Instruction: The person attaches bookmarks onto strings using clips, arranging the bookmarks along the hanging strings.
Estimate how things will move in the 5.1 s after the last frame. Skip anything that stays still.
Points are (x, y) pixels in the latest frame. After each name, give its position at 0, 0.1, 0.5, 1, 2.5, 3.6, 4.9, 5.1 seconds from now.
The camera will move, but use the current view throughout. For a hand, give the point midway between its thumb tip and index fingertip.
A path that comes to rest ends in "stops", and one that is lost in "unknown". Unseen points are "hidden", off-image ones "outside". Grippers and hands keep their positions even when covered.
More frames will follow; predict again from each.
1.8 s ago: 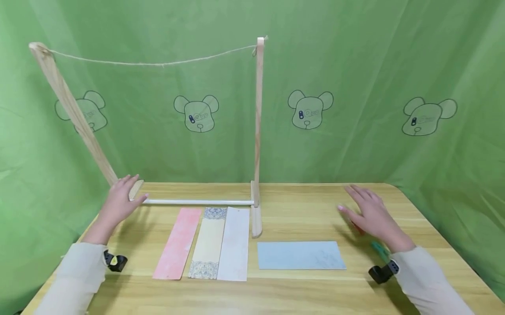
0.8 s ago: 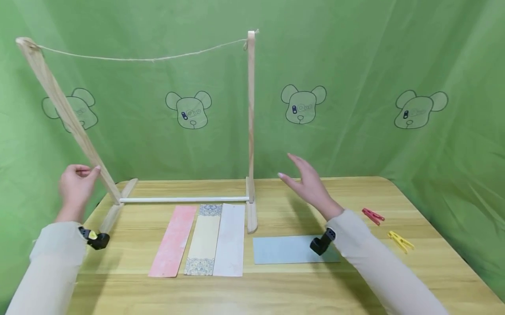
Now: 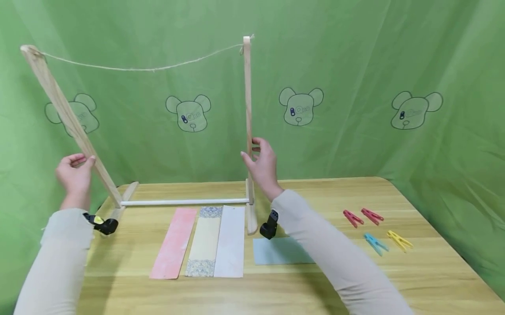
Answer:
wooden rack with string: (186, 202) (186, 202) (186, 202) (190, 201) (226, 201) (243, 201) stops
left hand: (105, 155) (106, 155) (109, 159) (114, 160) (155, 159) (175, 159) (179, 180) (181, 195)
right hand: (259, 146) (259, 146) (261, 147) (267, 149) (313, 148) (333, 147) (344, 169) (353, 181)

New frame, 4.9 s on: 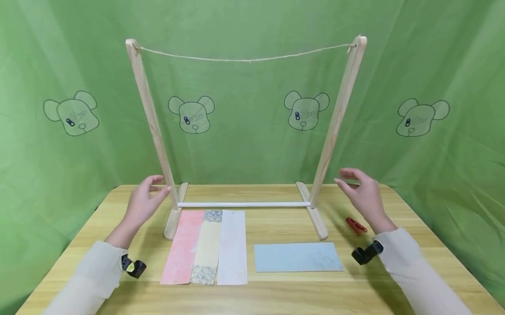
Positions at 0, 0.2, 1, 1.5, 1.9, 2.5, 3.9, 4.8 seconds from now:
pink bookmark: (183, 246) (183, 246) (183, 246) (183, 245) (184, 245) (186, 243) (187, 240) (194, 212)
red clothespin: (377, 225) (377, 225) (377, 225) (373, 223) (374, 222) (374, 222) (374, 217) (354, 188)
left hand: (180, 182) (181, 198) (190, 247) (189, 258) (189, 260) (192, 259) (184, 252) (188, 227)
right hand: (348, 175) (358, 187) (387, 215) (393, 222) (393, 222) (389, 223) (391, 218) (372, 186)

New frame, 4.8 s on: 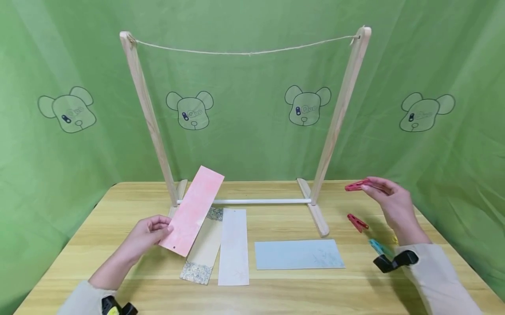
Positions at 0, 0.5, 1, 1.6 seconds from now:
pink bookmark: (193, 211) (194, 194) (197, 175) (194, 155)
red clothespin: (357, 186) (335, 178) (320, 165) (294, 130)
left hand: (187, 225) (188, 213) (193, 197) (192, 181)
right hand: (375, 183) (349, 172) (334, 159) (309, 123)

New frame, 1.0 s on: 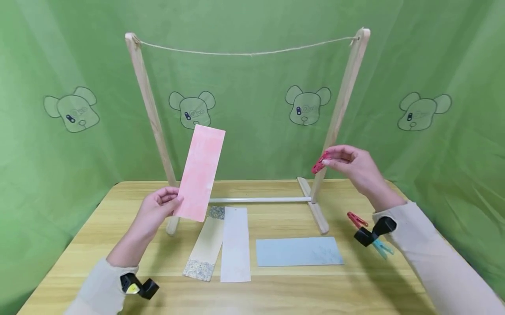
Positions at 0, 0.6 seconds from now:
pink bookmark: (200, 173) (197, 154)
red clothespin: (320, 164) (295, 130)
left hand: (196, 195) (195, 179)
right hand: (334, 158) (310, 122)

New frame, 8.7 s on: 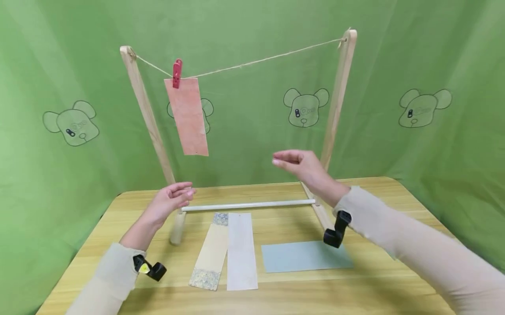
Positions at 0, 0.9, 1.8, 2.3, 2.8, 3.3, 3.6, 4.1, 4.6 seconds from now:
cream bookmark with patterned ends: (212, 251) (212, 251) (212, 250) (211, 249) (211, 249) (210, 246) (206, 244) (203, 231) (210, 215)
red clothespin: hidden hidden (361, 220) (361, 220) (360, 220) (361, 220) (361, 219) (357, 210) (334, 201)
left hand: (205, 189) (217, 225) (223, 245) (221, 246) (219, 249) (214, 247) (208, 241) (201, 227) (206, 215)
right hand: (287, 160) (337, 192) (398, 202) (385, 212) (376, 219) (376, 224) (375, 222) (373, 210) (352, 200)

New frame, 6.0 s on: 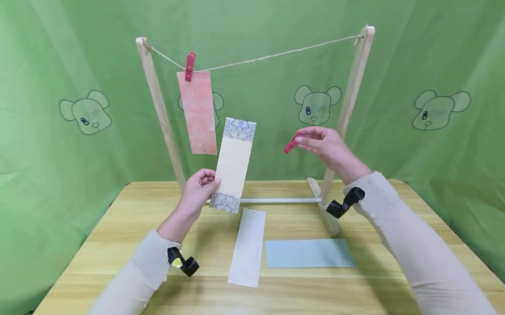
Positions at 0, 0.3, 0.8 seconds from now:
cream bookmark with patterned ends: (234, 165) (234, 158) (234, 147)
red clothespin: (293, 144) (286, 123) (273, 97)
left hand: (233, 178) (234, 172) (234, 162)
right hand: (307, 136) (304, 116) (290, 88)

